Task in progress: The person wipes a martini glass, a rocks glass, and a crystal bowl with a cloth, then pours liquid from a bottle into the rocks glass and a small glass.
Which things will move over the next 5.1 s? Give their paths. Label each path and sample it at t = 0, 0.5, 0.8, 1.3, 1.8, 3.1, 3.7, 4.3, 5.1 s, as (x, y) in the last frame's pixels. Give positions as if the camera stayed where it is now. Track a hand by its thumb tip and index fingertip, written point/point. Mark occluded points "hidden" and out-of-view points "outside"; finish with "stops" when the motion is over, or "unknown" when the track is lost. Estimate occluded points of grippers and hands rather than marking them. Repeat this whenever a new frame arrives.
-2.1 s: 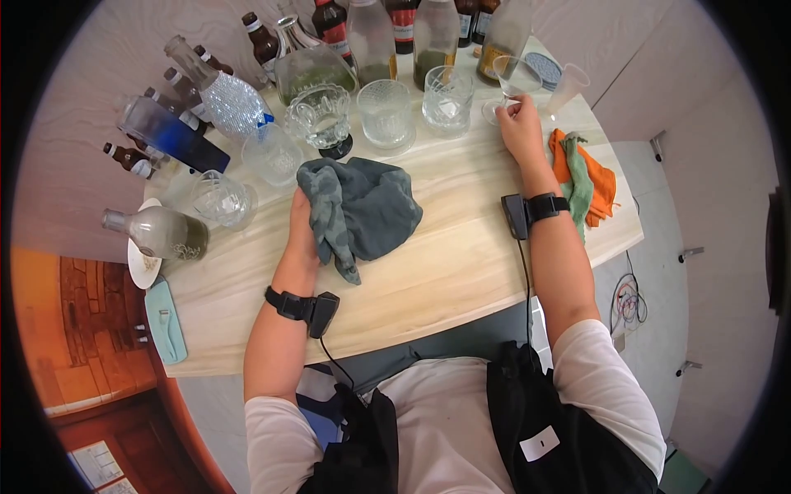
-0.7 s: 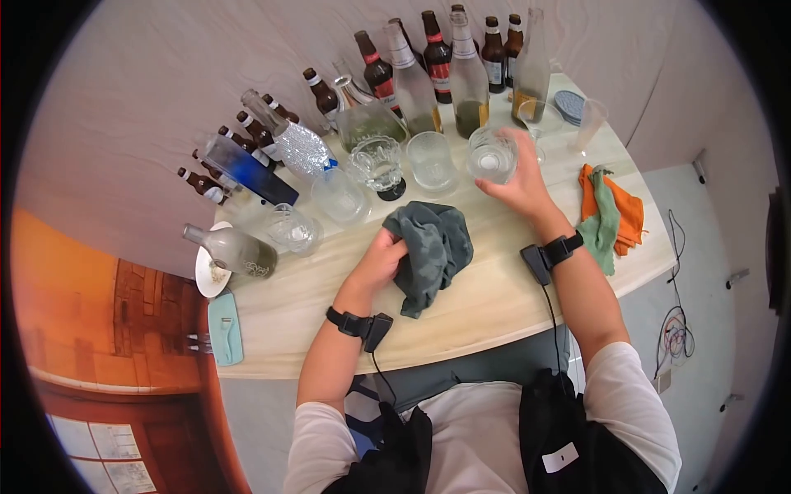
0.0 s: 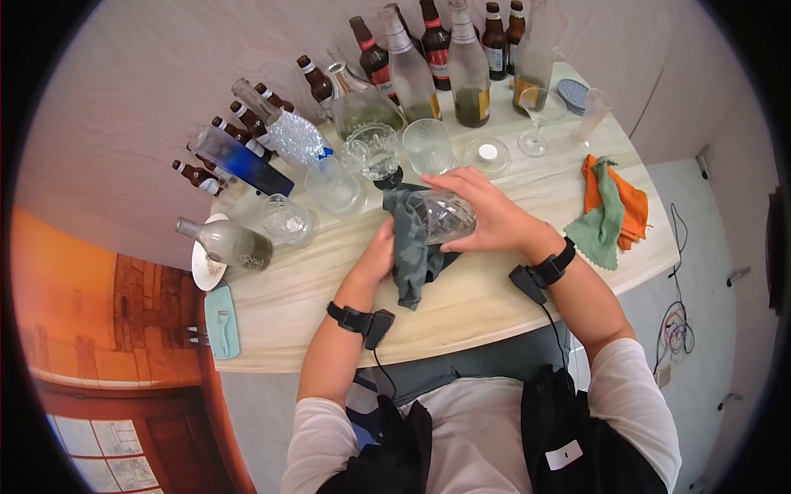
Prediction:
cut-crystal rocks glass: (445, 216) (433, 222) (434, 221) (430, 225) (430, 225) (439, 227) (432, 221) (427, 217) (439, 223)
left hand: (412, 222)/(419, 208) (428, 236)/(422, 209) (423, 230)/(416, 206) (417, 228)/(412, 204) (418, 229)/(416, 211) (424, 234)/(421, 211) (420, 228)/(414, 206) (414, 222)/(411, 204) (424, 233)/(415, 203)
right hand: (451, 243)/(426, 180) (439, 243)/(431, 195) (437, 231)/(428, 193) (440, 261)/(424, 193) (438, 255)/(426, 198) (445, 220)/(432, 214) (439, 215)/(424, 194) (436, 219)/(424, 189) (442, 212)/(430, 204)

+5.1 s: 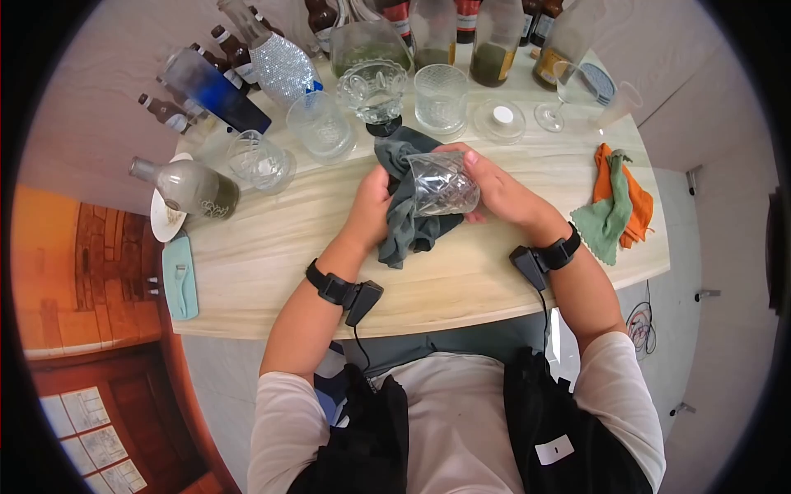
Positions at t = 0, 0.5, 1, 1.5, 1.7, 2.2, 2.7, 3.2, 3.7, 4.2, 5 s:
cut-crystal rocks glass: (444, 184) (443, 190) (439, 190) (442, 187) (431, 173) (432, 174) (435, 177) (436, 182) (443, 189) (443, 203) (431, 184)
left hand: (424, 192)/(418, 157) (423, 193)/(419, 160) (424, 192)/(418, 158) (423, 187)/(416, 155) (418, 180)/(407, 147) (418, 178)/(408, 144) (416, 177)/(408, 144) (415, 179)/(407, 144) (417, 183)/(411, 150) (415, 180)/(413, 158) (411, 178)/(402, 146)
right hand: (455, 173)/(436, 160) (454, 177)/(433, 161) (452, 189)/(436, 170) (451, 184)/(434, 167) (449, 176)/(436, 140) (455, 166)/(434, 144) (455, 162)/(434, 156) (453, 174)/(431, 170) (456, 169)/(433, 188) (454, 208)/(432, 180) (453, 203)/(435, 153)

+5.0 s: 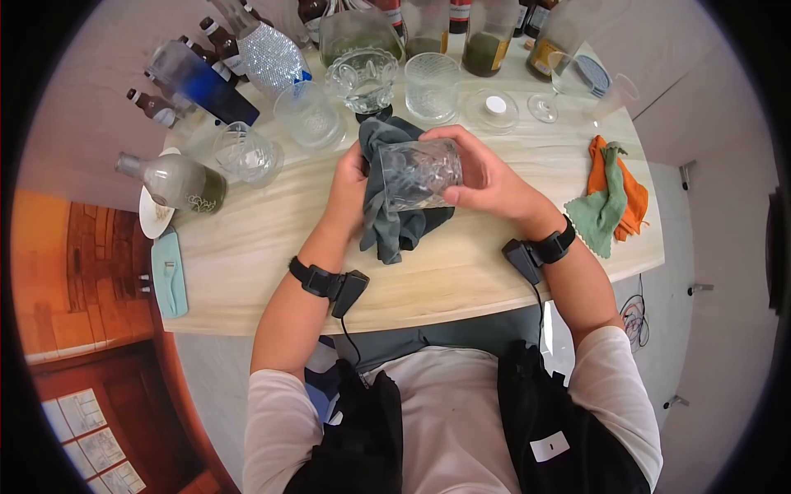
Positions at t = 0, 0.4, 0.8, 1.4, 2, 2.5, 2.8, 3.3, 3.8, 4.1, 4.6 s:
dark grey cloth: (393, 210) (396, 211) (390, 201) (396, 184) stops
cut-crystal rocks glass: (421, 174) (417, 169) (431, 189) (513, 93) (506, 93) stops
left hand: (401, 169)/(392, 135) (409, 173)/(403, 138) (396, 166)/(394, 139) (371, 148)/(373, 130) unknown
right hand: (445, 194)/(426, 142) (442, 202)/(431, 141) (443, 215)/(425, 163) (488, 120)/(516, 71) (486, 109)/(522, 73) (493, 105)/(533, 68) (524, 111)/(535, 96) (439, 166)/(441, 152) (447, 143)/(458, 123) (448, 144)/(457, 121) (453, 141)/(461, 116)

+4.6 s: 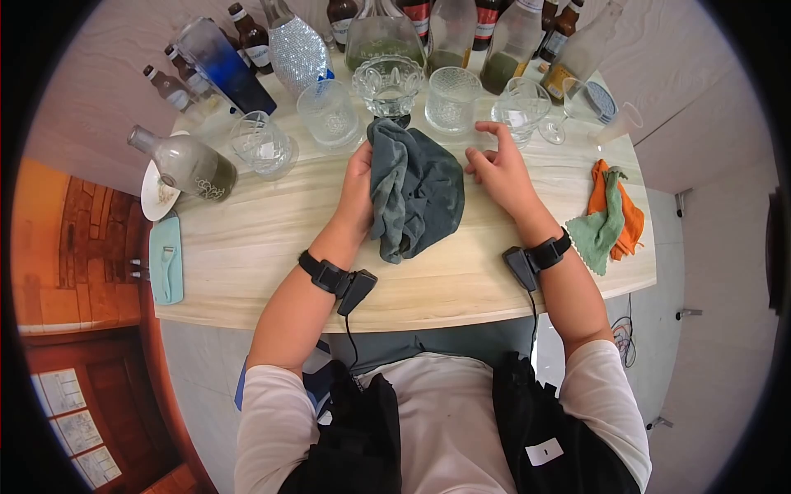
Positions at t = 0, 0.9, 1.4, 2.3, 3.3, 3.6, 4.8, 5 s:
dark grey cloth: (414, 188) (410, 188) (407, 186) (412, 210) (407, 208) (408, 208) (405, 207) (406, 201)
textured straight-sided glass tumbler: (452, 99) (453, 101) (467, 101) (449, 175) (442, 180) (442, 182) (438, 168) (441, 174)
left hand: (394, 152)/(400, 138) (380, 143)/(400, 136) (374, 150)/(394, 139) (428, 185)/(424, 151) (416, 178)/(417, 145) (417, 177)/(417, 146) (413, 166)/(412, 140) (413, 170)/(413, 142)
right hand: (468, 153)/(477, 131) (439, 133)/(475, 92) (449, 126)/(471, 89) (455, 189)/(449, 146) (448, 197)/(437, 158) (453, 188)/(440, 154) (457, 175)/(442, 140) (458, 172)/(439, 148)

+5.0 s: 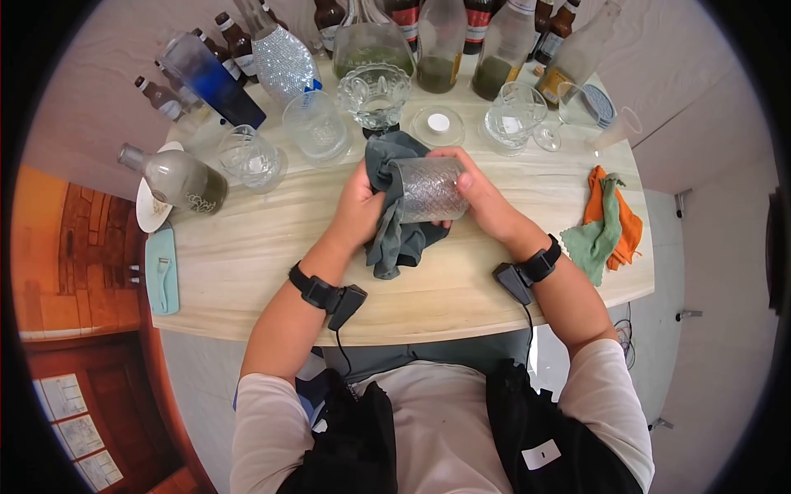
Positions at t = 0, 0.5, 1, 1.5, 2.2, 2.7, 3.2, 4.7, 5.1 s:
dark grey cloth: (394, 216) (393, 221) (394, 198) (398, 221) (401, 233) stops
textured straight-sided glass tumbler: (429, 189) (427, 181) (449, 165) (433, 181) (428, 187) stops
left hand: (401, 183)/(400, 154) (396, 177)/(393, 151) (386, 172)/(385, 153) (396, 189)/(411, 169) (402, 195)/(416, 184) (404, 198)/(416, 184) (403, 204)/(418, 191) (401, 193)/(416, 184) (402, 197)/(417, 183)
right hand: (446, 187)/(428, 160) (446, 186)/(426, 153) (463, 170)/(454, 138) (446, 214)/(443, 146) (444, 208)/(436, 145) (444, 204)/(435, 153) stops

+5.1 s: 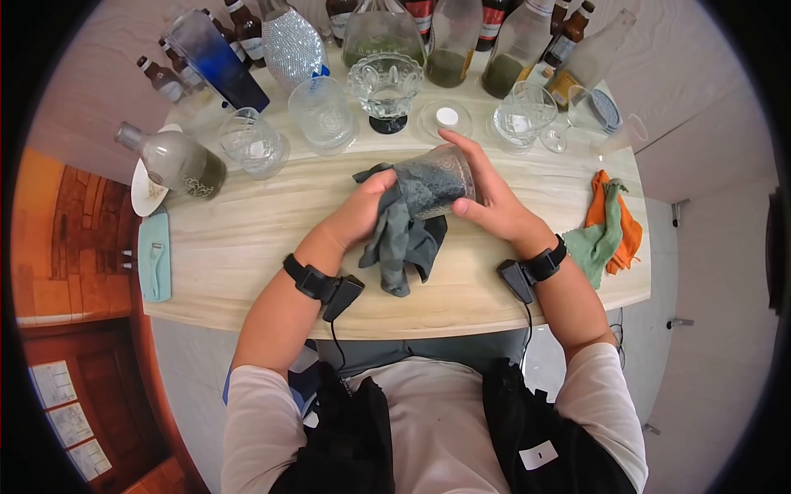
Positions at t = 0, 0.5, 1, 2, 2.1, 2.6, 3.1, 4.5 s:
left hand: (407, 189)/(422, 175) (410, 190)/(428, 183) (414, 194)/(432, 181) (419, 207)/(439, 194) (403, 185)/(425, 180) (407, 191)/(425, 180) (419, 211)/(437, 198) (402, 193)/(420, 189)

